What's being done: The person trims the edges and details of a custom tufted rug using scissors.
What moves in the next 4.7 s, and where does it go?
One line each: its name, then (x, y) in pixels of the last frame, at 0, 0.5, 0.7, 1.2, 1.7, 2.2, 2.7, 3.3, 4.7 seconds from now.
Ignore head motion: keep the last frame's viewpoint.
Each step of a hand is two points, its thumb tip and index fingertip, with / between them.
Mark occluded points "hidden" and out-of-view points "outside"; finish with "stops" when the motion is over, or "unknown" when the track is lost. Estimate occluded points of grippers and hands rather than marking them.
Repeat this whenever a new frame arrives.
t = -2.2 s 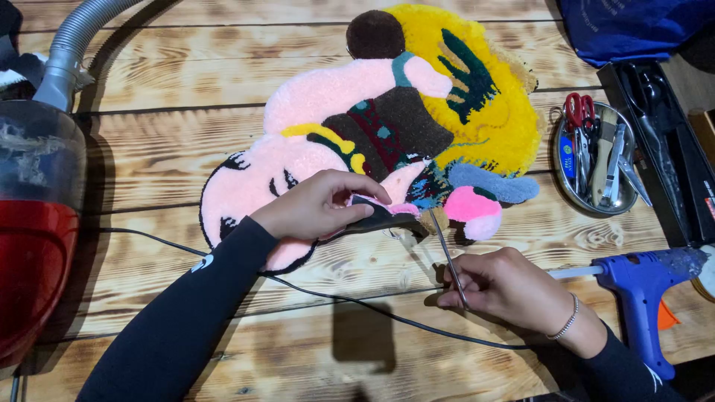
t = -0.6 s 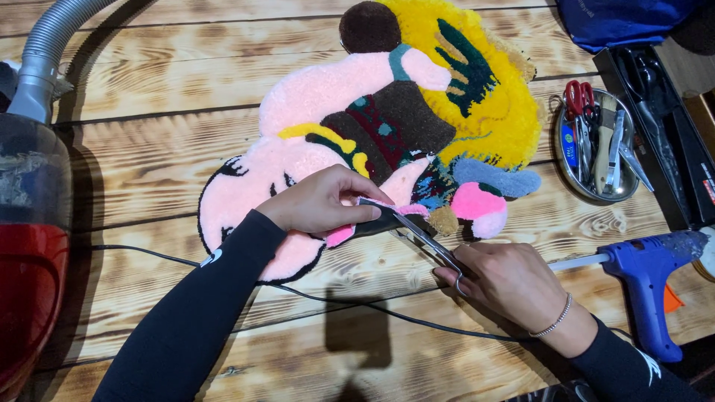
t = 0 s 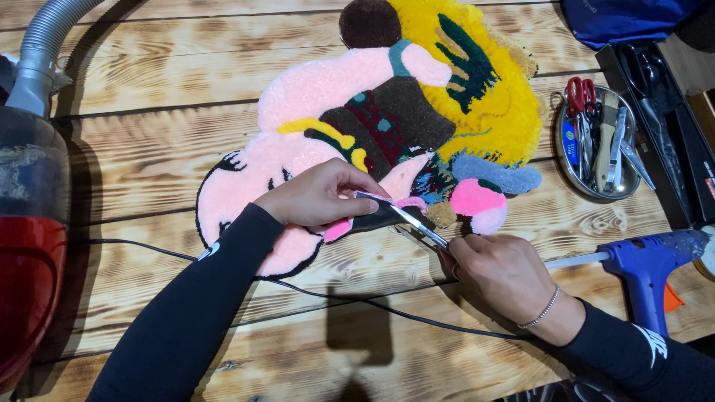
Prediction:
silver metal scissors: (420, 228) (419, 229) (420, 229) (421, 229) (418, 228) (419, 225) (419, 228) (418, 225) (428, 243)
right hand: (457, 265)/(465, 260) (442, 266)/(464, 261) (447, 265)/(465, 260) (445, 262)/(464, 257) (447, 265)/(461, 255) (457, 262)/(468, 254) (448, 263)/(462, 253) (450, 257)/(468, 253) (436, 281)/(465, 268)

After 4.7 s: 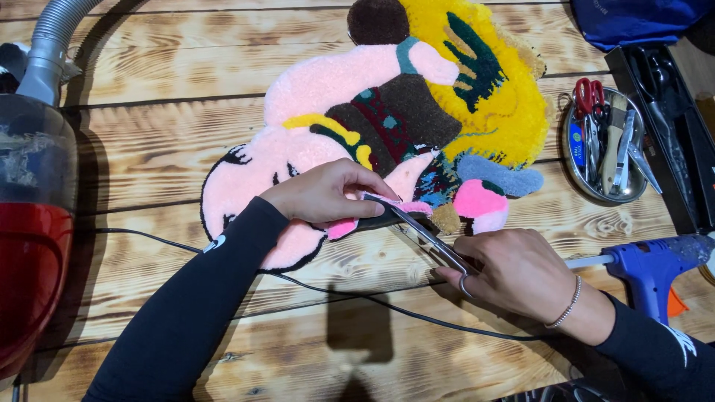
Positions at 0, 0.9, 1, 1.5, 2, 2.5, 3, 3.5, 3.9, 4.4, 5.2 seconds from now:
silver metal scissors: (431, 240) (435, 238) (435, 237) (437, 246) (433, 237) (440, 241) (435, 236) (434, 235) (438, 241) (439, 238) (395, 171)
left hand: (379, 213)/(394, 203) (381, 219)/(399, 199) (381, 220)/(398, 201) (381, 216)/(396, 203) (383, 216)/(396, 207) (384, 215)/(400, 200) (384, 216)/(401, 202) (385, 218)/(400, 202) (385, 218)/(400, 201) (385, 219)/(400, 203) (385, 215)/(399, 185)
right hand: (438, 278)/(468, 266) (442, 273)/(466, 263) (440, 277)/(465, 266) (439, 288)/(458, 271) (434, 276)/(463, 262) (440, 287)/(476, 270) (437, 277)/(464, 262) (434, 277)/(465, 263) (440, 282)/(472, 266) (443, 280)/(487, 259) (399, 208)/(401, 193)

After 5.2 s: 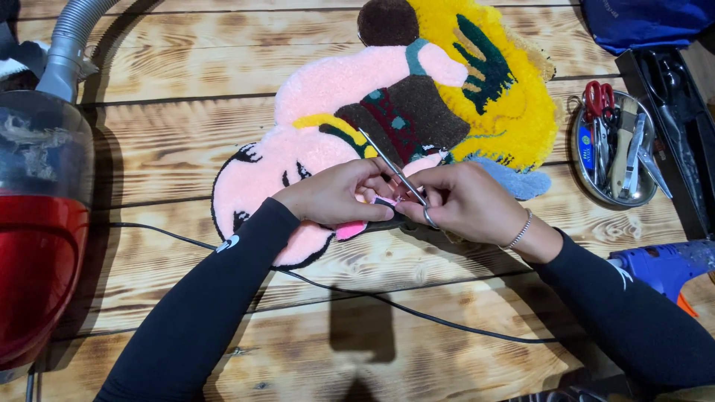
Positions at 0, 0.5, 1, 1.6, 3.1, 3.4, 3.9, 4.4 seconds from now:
silver metal scissors: (400, 175) (436, 143) (443, 233) (441, 229) stops
left hand: (389, 218)/(404, 189) (390, 216)/(403, 199) (389, 218)/(401, 203) (389, 218)/(399, 204) (388, 218)/(396, 203) (388, 219)/(390, 205) (387, 220)/(392, 209) (386, 221)/(390, 211)
right hand: (403, 212)/(406, 196) (430, 182)/(440, 173) (457, 274)/(494, 250) (455, 270)/(484, 249) (457, 255)/(479, 243) (453, 267)/(478, 246) (453, 261)/(479, 243) (458, 256)/(471, 243)

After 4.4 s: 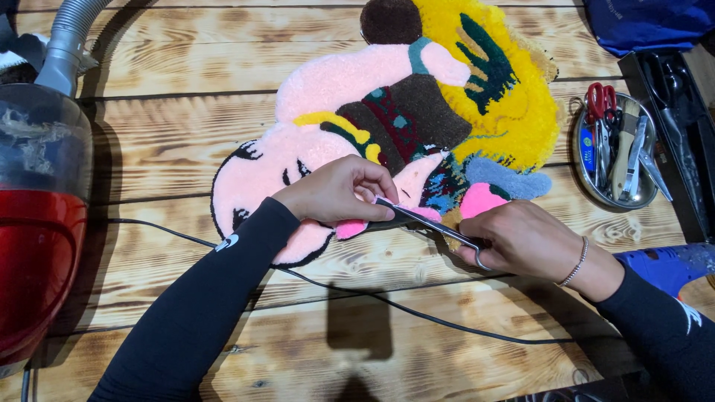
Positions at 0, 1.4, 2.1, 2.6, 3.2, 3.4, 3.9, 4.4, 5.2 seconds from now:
right hand: (461, 256)/(474, 242) (457, 270)/(475, 256) (456, 263)/(477, 248) (458, 259)/(471, 247) (457, 264)/(477, 248) (457, 262)/(474, 248) stops

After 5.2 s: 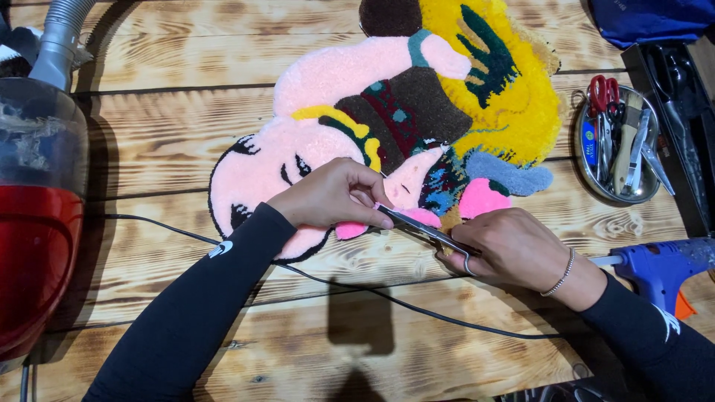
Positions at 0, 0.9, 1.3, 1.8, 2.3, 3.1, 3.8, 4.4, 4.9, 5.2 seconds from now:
right hand: (450, 259)/(468, 245) (444, 263)/(464, 250) (440, 272)/(464, 250) (437, 264)/(458, 252) (433, 260)/(457, 253) (434, 270)/(461, 253) (434, 263)/(455, 251) (432, 271)/(459, 253) (433, 275)/(456, 251) (435, 264)/(460, 247)

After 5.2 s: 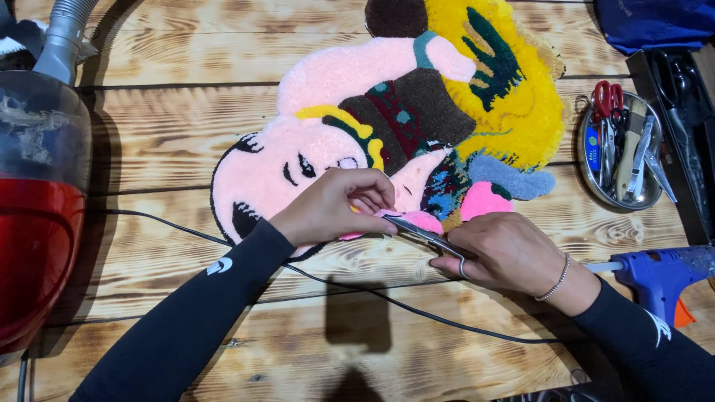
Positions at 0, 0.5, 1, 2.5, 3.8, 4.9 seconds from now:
silver metal scissors: (429, 237) (423, 237) (430, 240) (433, 240) (436, 242) (434, 266)
left hand: (393, 231)/(389, 210) (382, 233)/(378, 220) (386, 236)/(378, 225) (385, 244)/(374, 236) (384, 250)/(378, 237) (374, 267)/(371, 246)
right hand: (438, 269)/(464, 252) (442, 261)/(468, 252) (448, 271)/(467, 252) (457, 275)/(469, 251) (462, 275)/(463, 251) (465, 284)/(476, 266)

